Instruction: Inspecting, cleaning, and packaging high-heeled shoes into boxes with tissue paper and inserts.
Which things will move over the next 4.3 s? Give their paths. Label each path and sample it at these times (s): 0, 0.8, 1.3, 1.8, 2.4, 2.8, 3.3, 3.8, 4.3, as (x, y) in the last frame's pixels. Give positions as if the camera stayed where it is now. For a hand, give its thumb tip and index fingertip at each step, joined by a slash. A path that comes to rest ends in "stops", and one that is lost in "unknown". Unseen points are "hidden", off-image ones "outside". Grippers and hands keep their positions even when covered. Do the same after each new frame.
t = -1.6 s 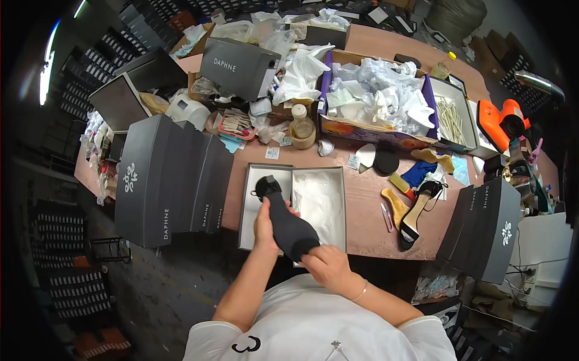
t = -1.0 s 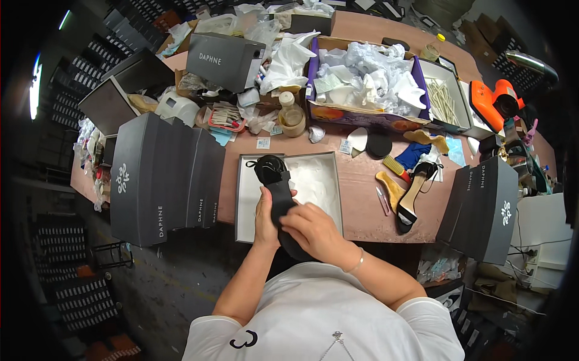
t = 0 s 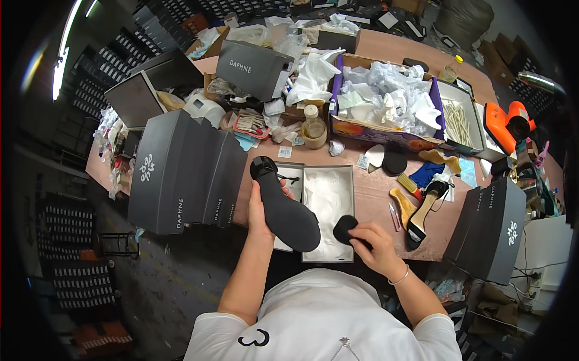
black high-heeled sandal: (283, 208) (298, 216) (300, 221) (318, 200) (296, 213) (308, 209) (278, 235) (288, 231) (299, 225)
black sponge pad: (346, 229) (314, 205) (332, 188) (387, 199) stops
yellow brush with red handle: (410, 186) (410, 186) (410, 186) (410, 186) (410, 186) (410, 186) (410, 186) (407, 184) (341, 209)
left hand: (251, 180)/(276, 178) (281, 207)/(305, 209) (290, 211)/(308, 218) (309, 221)/(317, 210) (306, 216)/(306, 201) (313, 217)/(315, 213) (284, 221)/(310, 225) (305, 219)/(316, 217) (304, 207)/(317, 206)
right hand: (352, 245)/(352, 235) (333, 222)/(322, 210) (342, 210)/(330, 196) (356, 218)/(360, 183) (330, 268)/(337, 222) (344, 251)/(348, 225) (312, 240)/(306, 224) (416, 188)/(417, 187) (338, 223)/(348, 206)

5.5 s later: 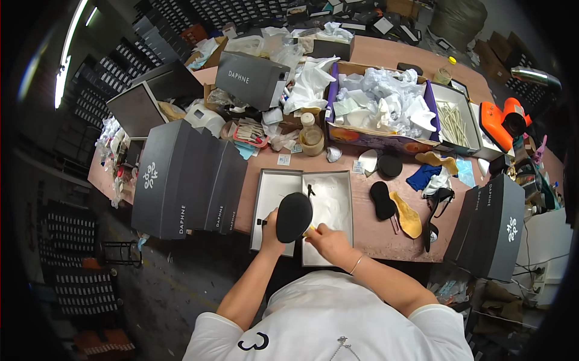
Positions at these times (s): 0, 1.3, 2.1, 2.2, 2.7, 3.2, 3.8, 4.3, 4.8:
black high-heeled sandal: (293, 218) (286, 222) (371, 221) (371, 216) (392, 224) (387, 223) (388, 235) (378, 227) (350, 229)
yellow brush with red handle: (311, 231) (397, 205) stops
white fabric shoe bag: (329, 200) (329, 200) (324, 213) (325, 206) (299, 206) (311, 210) (306, 213) (289, 172) (304, 215)
left hand: (274, 210)/(285, 209) (306, 241)/(326, 243) (319, 207)/(322, 202) (328, 218)/(330, 212) (287, 237)/(281, 235) (273, 193)/(273, 185) (315, 182)/(303, 185) (285, 196)/(295, 183) (327, 234)/(325, 222)
right hand: (307, 249)/(302, 233) (300, 260)/(302, 230) (365, 251)/(368, 223) (365, 252)/(367, 221) (386, 247)/(388, 225) (380, 249)/(382, 225) (393, 260)/(378, 248) (397, 261)/(371, 254) (369, 264)/(345, 252)

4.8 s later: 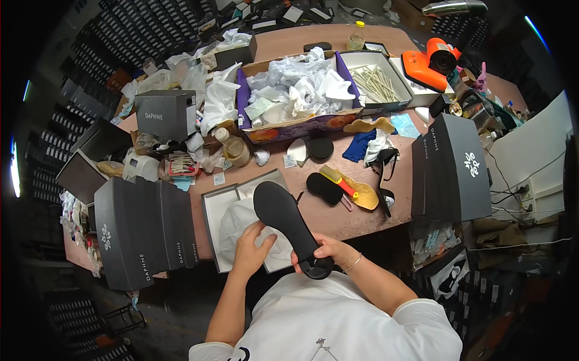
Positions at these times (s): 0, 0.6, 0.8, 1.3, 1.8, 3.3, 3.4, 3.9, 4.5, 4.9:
black high-heeled sandal: (289, 226) (252, 224) (248, 225) (254, 235) (257, 241) (268, 245) (272, 247) (262, 232) (238, 230) (258, 231)
black sponge pad: (324, 189) (315, 185) (315, 183) (297, 215) (315, 218) (294, 273) (278, 238) (300, 177) stops
white fabric shoe bag: (246, 226) (225, 235) stops
left hand: (274, 236)/(270, 224) (250, 221)/(267, 214) (228, 220)/(260, 215) (235, 226)/(265, 226) (238, 237)/(268, 233) (249, 244)/(279, 234) (251, 243)/(284, 235) (240, 227)/(277, 227) (206, 221)/(229, 213) (258, 235)/(272, 230)
right hand: (319, 253)/(295, 248) (315, 197)/(316, 183) (320, 191)/(316, 182) (300, 214)/(298, 199) (312, 206)/(308, 206) (284, 260)/(277, 254) (279, 249)/(272, 242) (296, 179)/(296, 169) (299, 251)/(297, 262) (291, 251)/(275, 256)

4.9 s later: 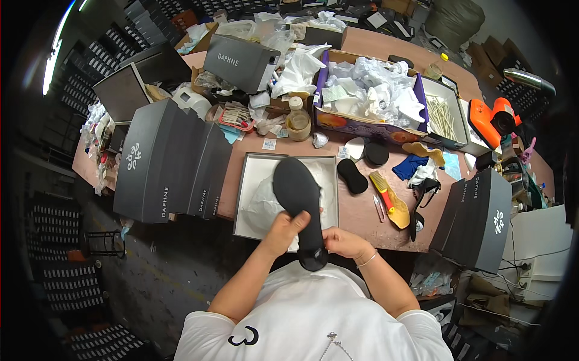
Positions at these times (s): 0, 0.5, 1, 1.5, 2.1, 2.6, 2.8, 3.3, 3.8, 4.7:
black high-heeled sandal: (302, 208) (357, 226) (309, 234) (317, 218) (318, 228) (275, 220) (256, 217) hidden hidden hidden
white fabric shoe bag: (267, 203) (278, 201) (279, 186) (299, 172) (299, 194) (276, 194) (279, 195) (271, 212) (283, 233) (259, 200)
white fabric shoe bag: (325, 185) (325, 185) (325, 185) (325, 185) (325, 185) (325, 185) (325, 185) (325, 185) (325, 185) (308, 198)
left hand: (305, 211)/(317, 212) (311, 207)/(299, 193) (283, 197)/(282, 188) (284, 206)/(285, 193) (290, 235)/(302, 220) (286, 235)/(290, 220) (234, 210)/(239, 203) (244, 230)/(241, 221) (233, 241)/(262, 238) (246, 212)/(252, 211)
right hand: (325, 238)/(304, 238) (348, 251)/(342, 240) (323, 259)/(309, 233) (334, 222)/(311, 221) (316, 203)/(303, 205) (281, 211)/(278, 205) (279, 225)/(277, 221) (292, 209)/(291, 202) (243, 277)/(246, 275) (310, 206)/(311, 196)

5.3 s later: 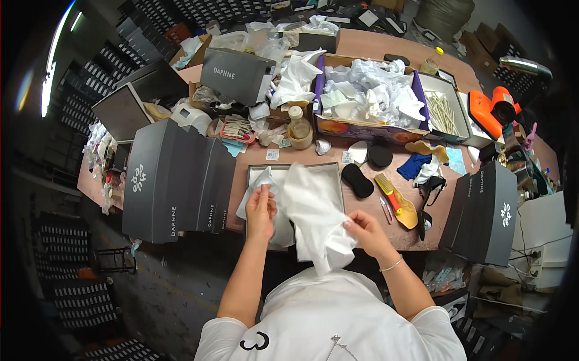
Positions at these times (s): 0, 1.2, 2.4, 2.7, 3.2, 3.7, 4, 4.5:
black high-heeled sandal: (427, 205) (411, 200) (348, 242) (388, 237) (351, 246) (357, 243) (356, 245) (344, 240)
white fabric shoe bag: (317, 217) (333, 210) (333, 210) (330, 226) (333, 191) (336, 199) (337, 194) (362, 194)
left hand: (267, 191)/(266, 186) (365, 235)/(362, 197) (352, 259)/(354, 258) (340, 230)/(346, 206) (328, 211)/(326, 206) (320, 217)/(326, 201) (333, 229)/(342, 214) (331, 233)/(335, 226)
right hand: (344, 220)/(343, 220) (396, 233)/(400, 221) (359, 273)/(350, 258) (387, 270)/(377, 244) (359, 253)/(347, 232) (386, 253)/(350, 235) (383, 255)/(347, 237) (342, 234)/(345, 217)

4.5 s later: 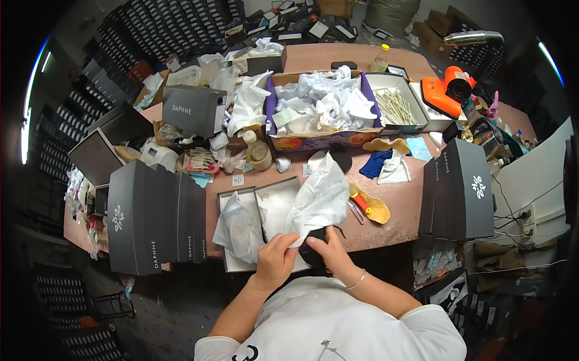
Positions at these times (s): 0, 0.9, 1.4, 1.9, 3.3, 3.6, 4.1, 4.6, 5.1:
black high-heeled sandal: (315, 247) (304, 239) (298, 235) (308, 236) (369, 182) (369, 182) (369, 182) hidden hidden
white fabric shoe bag: (318, 200) (323, 228) (298, 224) (319, 221) (350, 181) stops
ribbed white foam sheet: (276, 209) (276, 209) (276, 209) (276, 209) (262, 224) (308, 202) (314, 210) (327, 208) (320, 160)
white tissue paper sheet: hidden hidden hidden hidden hidden (288, 218) (289, 221) (290, 223) (310, 164)
left hand: (294, 243)/(295, 235) (328, 284)/(335, 280) (269, 241)/(272, 242) (283, 243)/(285, 245) (278, 211)/(280, 215) (284, 223)/(281, 217) (299, 238)/(282, 235) (289, 230)/(284, 227) (313, 177)/(311, 165)
right hand: (307, 241)/(310, 226) (311, 237)/(305, 227) (326, 259)/(323, 232) (332, 228)/(341, 188) (280, 238)/(282, 219) (345, 199)/(340, 198) (350, 211)/(345, 208) (374, 200)/(370, 197) (345, 174)/(339, 174)

